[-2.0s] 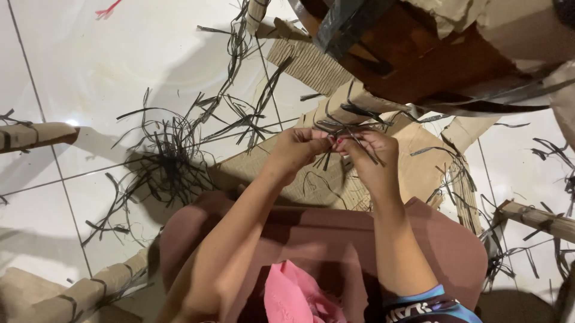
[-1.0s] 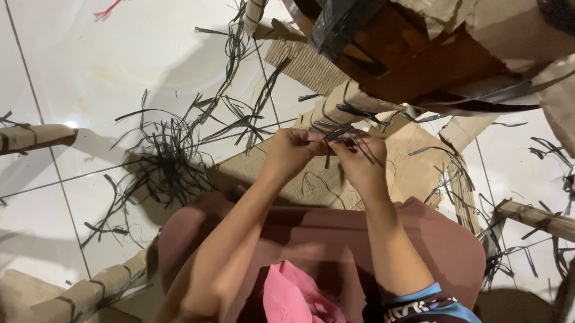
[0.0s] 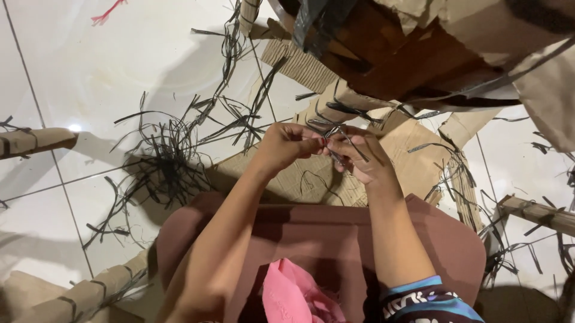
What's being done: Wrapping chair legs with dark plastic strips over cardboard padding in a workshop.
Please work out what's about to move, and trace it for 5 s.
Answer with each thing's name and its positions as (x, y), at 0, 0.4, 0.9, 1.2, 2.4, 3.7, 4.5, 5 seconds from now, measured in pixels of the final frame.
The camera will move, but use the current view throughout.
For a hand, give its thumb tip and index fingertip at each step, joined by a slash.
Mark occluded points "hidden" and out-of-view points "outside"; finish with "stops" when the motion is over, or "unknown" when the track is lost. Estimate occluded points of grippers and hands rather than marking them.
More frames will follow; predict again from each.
black plastic strip: hidden hidden hidden hidden (406, 160) (402, 122) (409, 172) (321, 143)
left hand: (324, 144)/(323, 139) (323, 152)/(318, 151) (316, 137)/(320, 146) (308, 132)/(311, 136) (371, 245)/(372, 240) (379, 210)/(382, 209) (389, 219)/(394, 207) (318, 150)/(322, 145)
right hand: (323, 143)/(330, 142) (324, 154)/(330, 150) (336, 155)/(335, 151) (339, 147)/(341, 155) (380, 280)/(385, 267) (438, 126)/(440, 125) (427, 195)/(428, 189) (353, 157)/(346, 155)

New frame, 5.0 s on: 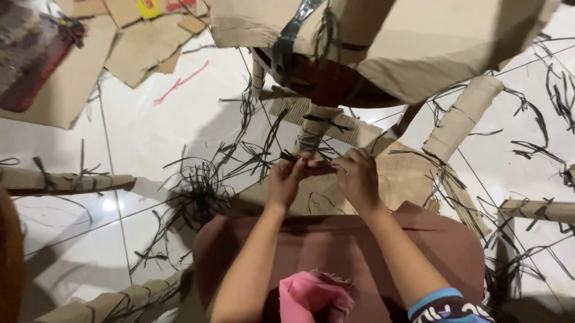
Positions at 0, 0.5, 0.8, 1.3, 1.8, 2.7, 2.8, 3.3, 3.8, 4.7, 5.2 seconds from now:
black plastic strip: (316, 162) (330, 165) (325, 161) (312, 158) (290, 162) (314, 169) (314, 171) (319, 165) (312, 162) (312, 163) (308, 161)
left hand: (308, 158)/(311, 156) (325, 180)/(327, 181) (288, 158)/(281, 147) (292, 157)/(298, 145) (285, 163)/(287, 160) (309, 163)/(319, 161) (313, 167)/(320, 163) (309, 166)/(313, 162) (304, 162)/(304, 162) (307, 159)/(311, 170) (273, 159)/(285, 160)
right hand: (339, 165)/(334, 164) (363, 147)/(351, 139) (340, 139)/(338, 148) (322, 148)/(323, 157) (329, 163)/(324, 161) (316, 178)/(315, 177) (314, 178)/(313, 177) (334, 179)/(344, 177) (309, 167)/(313, 164) (312, 166)/(307, 166) (313, 167)/(312, 164)

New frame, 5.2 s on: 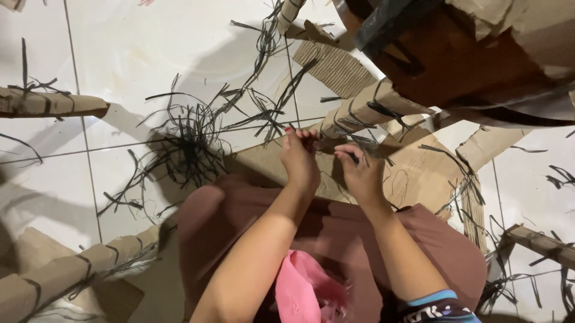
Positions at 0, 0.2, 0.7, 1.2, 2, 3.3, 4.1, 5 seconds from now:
black plastic strip: (327, 138) (327, 137) (329, 137) (338, 140) (336, 147) (330, 141) stops
left hand: (288, 129)/(303, 135) (286, 127)/(299, 133) (308, 130)/(313, 137) (337, 143)/(336, 144) (340, 143)/(340, 148) (333, 150)/(329, 153) (332, 146)/(332, 147) (321, 142)/(319, 144)
right hand: (336, 154)/(336, 150) (346, 149)/(343, 145) (354, 128)/(355, 128) (355, 149)/(357, 157) (344, 150)/(344, 144) (330, 145)/(336, 135) (336, 144)/(336, 143) (353, 142)/(357, 147)

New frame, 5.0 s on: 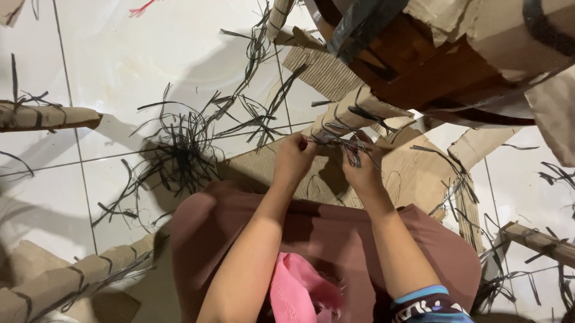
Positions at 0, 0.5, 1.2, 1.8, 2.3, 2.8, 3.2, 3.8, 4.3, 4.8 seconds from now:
left hand: (313, 147)/(312, 149) (324, 197)/(321, 197) (345, 242)/(350, 242) (342, 273)/(340, 257) (345, 270)/(340, 258) (386, 313)/(398, 301) outside/(453, 316) (479, 307)/(490, 296) (486, 306)/(487, 303) (482, 312)/(485, 313)
right hand: (345, 146)/(349, 151) (349, 199)/(349, 181) (359, 247)/(358, 231) (352, 274)/(353, 261) (352, 272)/(353, 259) (416, 312)/(408, 297) (473, 314)/(464, 304) (467, 264)/(476, 263) (472, 248)/(466, 268) (449, 251)/(447, 258)

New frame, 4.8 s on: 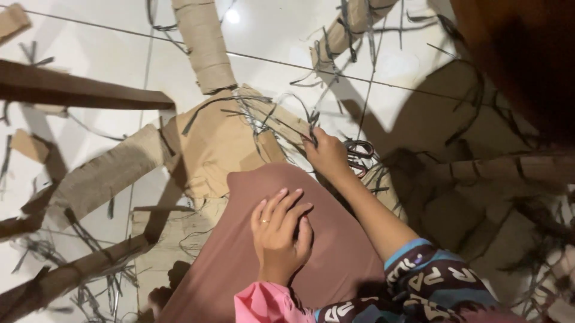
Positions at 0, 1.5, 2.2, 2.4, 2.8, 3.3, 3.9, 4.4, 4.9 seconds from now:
black plastic strip: (301, 133) (109, 287) outside outside (144, 262) (148, 293) (150, 242) (128, 200) (125, 222)
left hand: (302, 215)/(310, 208) outside outside outside (106, 290)/(115, 277) (120, 293)/(130, 284) (134, 278)/(134, 272) (87, 292)/(61, 288) (115, 253)/(109, 239)
right hand: (306, 139)/(315, 141) (214, 188)/(213, 168) (144, 309)/(136, 306) (131, 307)/(147, 309) (174, 227)/(180, 229) (141, 281)/(150, 283) (171, 213)/(184, 206) (127, 200)/(128, 201) (162, 183)/(172, 175)

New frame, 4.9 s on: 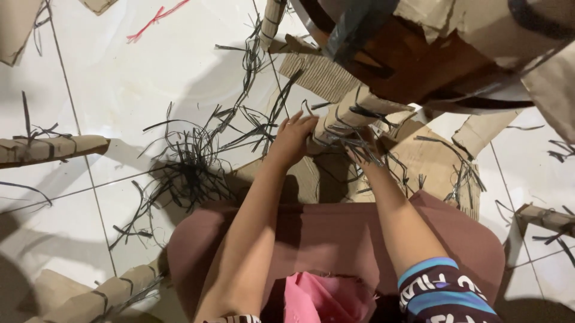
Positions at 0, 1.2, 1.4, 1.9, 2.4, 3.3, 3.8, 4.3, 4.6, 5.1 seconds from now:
black plastic strip: (313, 121) (319, 161) (315, 165) (316, 157) (312, 154) (308, 156) (313, 149) (318, 151) stops
left hand: (308, 133)/(320, 123) (320, 152)/(317, 152) (320, 154)/(315, 153) (315, 159)/(312, 160) (310, 162)/(308, 161) (300, 158)/(300, 166) (297, 137)/(303, 150) (323, 150)/(327, 163) (322, 152)/(324, 157) (322, 153)/(322, 153)
right hand: (348, 132)/(353, 136) (319, 167)/(322, 168) (314, 167)/(315, 171) (322, 159)/(320, 157) (311, 157)/(322, 155) (314, 163)/(312, 171) (327, 158)/(332, 162) (328, 153)/(332, 163) stops

